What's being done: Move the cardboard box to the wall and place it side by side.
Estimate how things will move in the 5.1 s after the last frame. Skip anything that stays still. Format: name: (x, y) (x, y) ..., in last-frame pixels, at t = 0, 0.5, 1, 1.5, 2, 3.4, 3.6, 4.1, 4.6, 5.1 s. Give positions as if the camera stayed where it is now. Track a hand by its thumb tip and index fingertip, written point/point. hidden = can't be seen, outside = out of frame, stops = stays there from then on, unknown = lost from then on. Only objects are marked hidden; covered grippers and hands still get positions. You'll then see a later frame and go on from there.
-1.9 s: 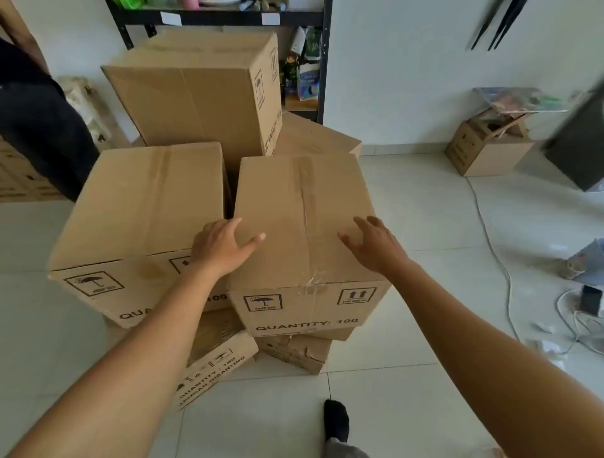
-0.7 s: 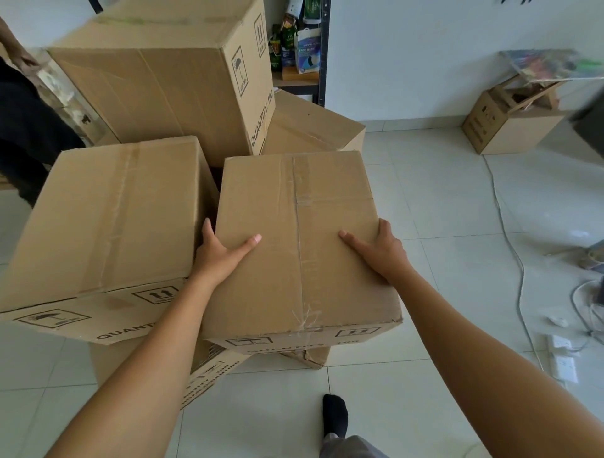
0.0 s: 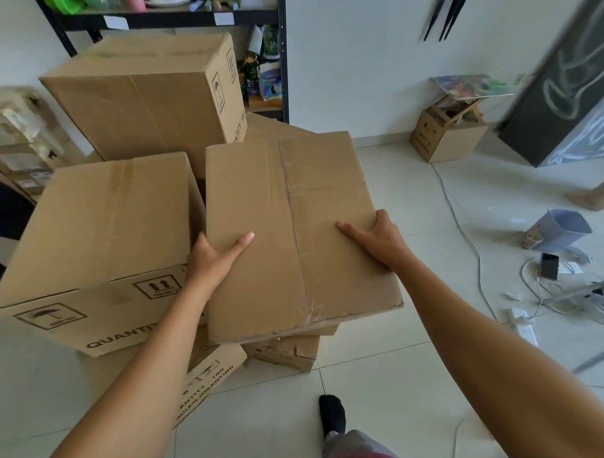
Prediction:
cardboard box with clear tape: (295, 236) (348, 236) (460, 200) (452, 161) (410, 109) (336, 97) (333, 118) (322, 150) (316, 152) (318, 146)
left hand: (251, 234)/(220, 230) (302, 236)/(263, 215) (442, 192)/(393, 182) (442, 137)/(406, 143) (400, 81)/(373, 90) (326, 83)/(311, 86) (324, 106)/(310, 109) (316, 139)/(303, 142) (310, 142)/(299, 144) (327, 150)/(312, 145)
right hand: (339, 221)/(366, 219) (406, 246)/(433, 245) (533, 201)/(549, 203) (513, 136)/(522, 141) (451, 83)/(461, 94) (355, 77)/(363, 81) (349, 100)/(358, 103) (337, 136)/(344, 138) (331, 138)/(339, 138) (336, 150)/(335, 143)

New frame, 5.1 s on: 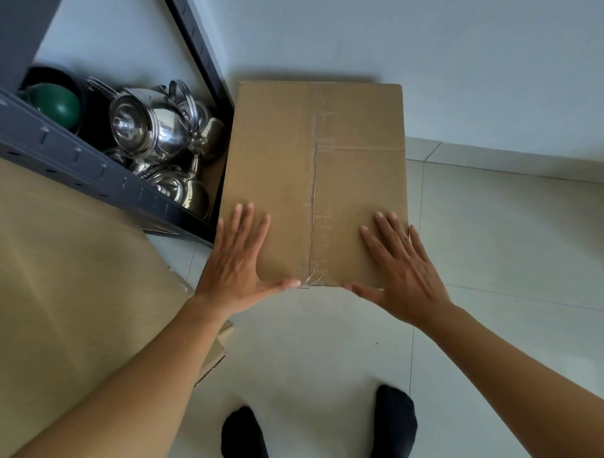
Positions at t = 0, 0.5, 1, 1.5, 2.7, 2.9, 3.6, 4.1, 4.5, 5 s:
cardboard box with clear tape: (314, 184) (297, 167) (291, 161) (295, 154) (295, 154) (295, 154) (295, 154) hidden hidden hidden
left hand: (297, 282)/(266, 212) (267, 263)/(251, 195) (257, 256)/(242, 190) (301, 253)/(262, 176) unknown
right hand: (345, 282)/(366, 226) (312, 266)/(337, 213) (301, 259)/(327, 205) (341, 245)/(363, 175) unknown

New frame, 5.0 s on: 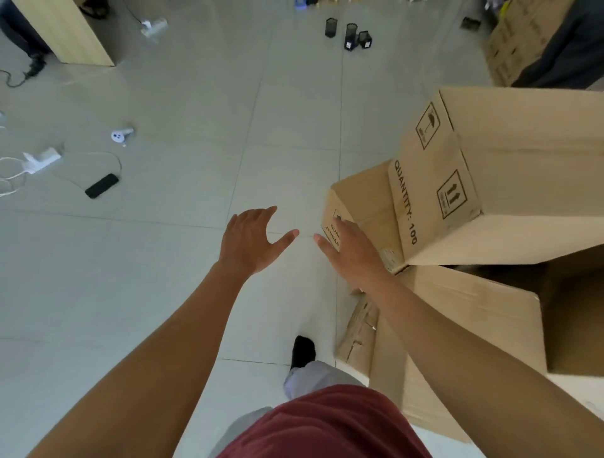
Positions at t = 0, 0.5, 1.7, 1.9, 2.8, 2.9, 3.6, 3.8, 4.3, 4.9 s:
cardboard box with brown tape: (505, 175) (505, 175) (505, 175) (505, 175) (511, 182) (512, 180) (543, 229) (562, 306) outside outside
left hand: (294, 228)/(273, 202) (304, 146)/(297, 129) (484, 79)/(505, 57) (509, 80)/(527, 60) (523, 110)/(519, 108) (521, 109)/(520, 106) (534, 137)/(544, 131) (554, 183)/(579, 185) outside outside
right hand: (318, 234)/(335, 218) (326, 162)/(351, 163) (517, 145)/(554, 178) (539, 146)/(572, 181) (555, 161)/(551, 206) (556, 159)/(553, 206) (552, 218)/(547, 277) (550, 312)/(536, 385) outside outside

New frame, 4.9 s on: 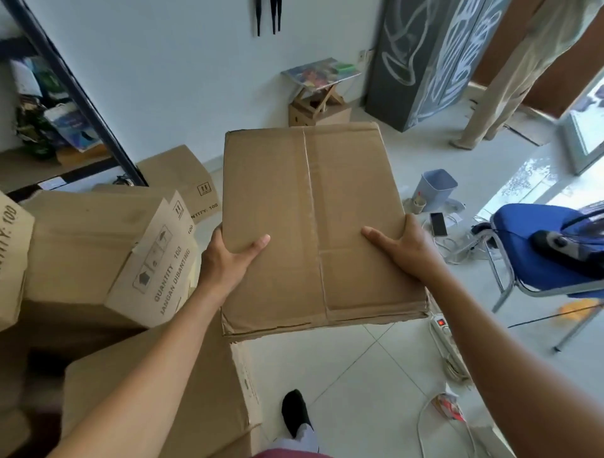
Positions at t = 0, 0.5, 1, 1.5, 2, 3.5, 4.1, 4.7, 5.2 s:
cardboard box with brown tape: (318, 227) (315, 170) (275, 125) (256, 121) (247, 154) (231, 174) (224, 172) (230, 176) (230, 176)
left hand: (269, 234)/(235, 218) (284, 151)/(259, 146) (258, 100)/(236, 106) (234, 92)/(220, 98) (232, 131)/(222, 135) (236, 168)/(223, 165) (227, 160)/(213, 158) (210, 111)/(196, 122) (208, 94)/(191, 102)
right hand: (364, 228)/(392, 228) (346, 151)/(367, 155) (305, 92)/(320, 94) (271, 84)/(283, 83) (256, 119)/(266, 117) (247, 158)/(246, 151) (237, 156)/(237, 149) (216, 110)/(218, 104) (210, 90)/(208, 88)

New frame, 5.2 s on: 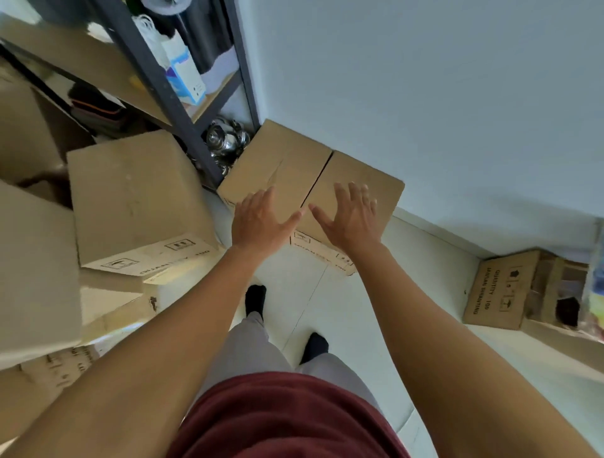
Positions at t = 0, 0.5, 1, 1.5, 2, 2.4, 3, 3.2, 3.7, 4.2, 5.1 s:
left hand: (301, 208)/(272, 184) (154, 298)/(111, 289) outside outside outside outside outside outside outside outside outside
right hand: (314, 203)/(340, 181) (173, 280)/(192, 231) outside outside outside outside outside outside outside outside outside

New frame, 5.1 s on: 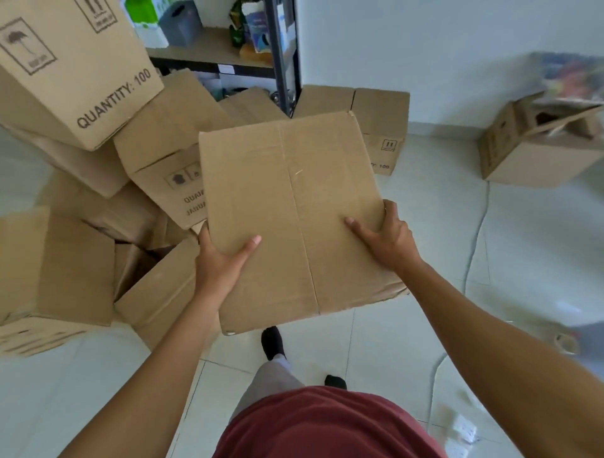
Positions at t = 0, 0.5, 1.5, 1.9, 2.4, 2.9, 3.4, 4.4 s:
cardboard box with creased corner: (297, 219) (337, 179) (438, 95) (467, 79) (478, 101) (443, 136) (438, 137) (437, 132)
left hand: (260, 237)/(218, 219) (293, 160)/(262, 147) (432, 54)/(399, 54) (465, 32)/(434, 40) (473, 69)/(449, 70) (438, 119)/(422, 116) (432, 123)/(413, 119) (430, 143)/(422, 129)
right hand: (348, 216)/(378, 205) (373, 164)/(403, 171) (494, 59)/(511, 74) (515, 41)/(534, 52) (519, 67)/(535, 73) (471, 120)/(483, 124) (464, 125)/(477, 128) (450, 145)/(459, 135)

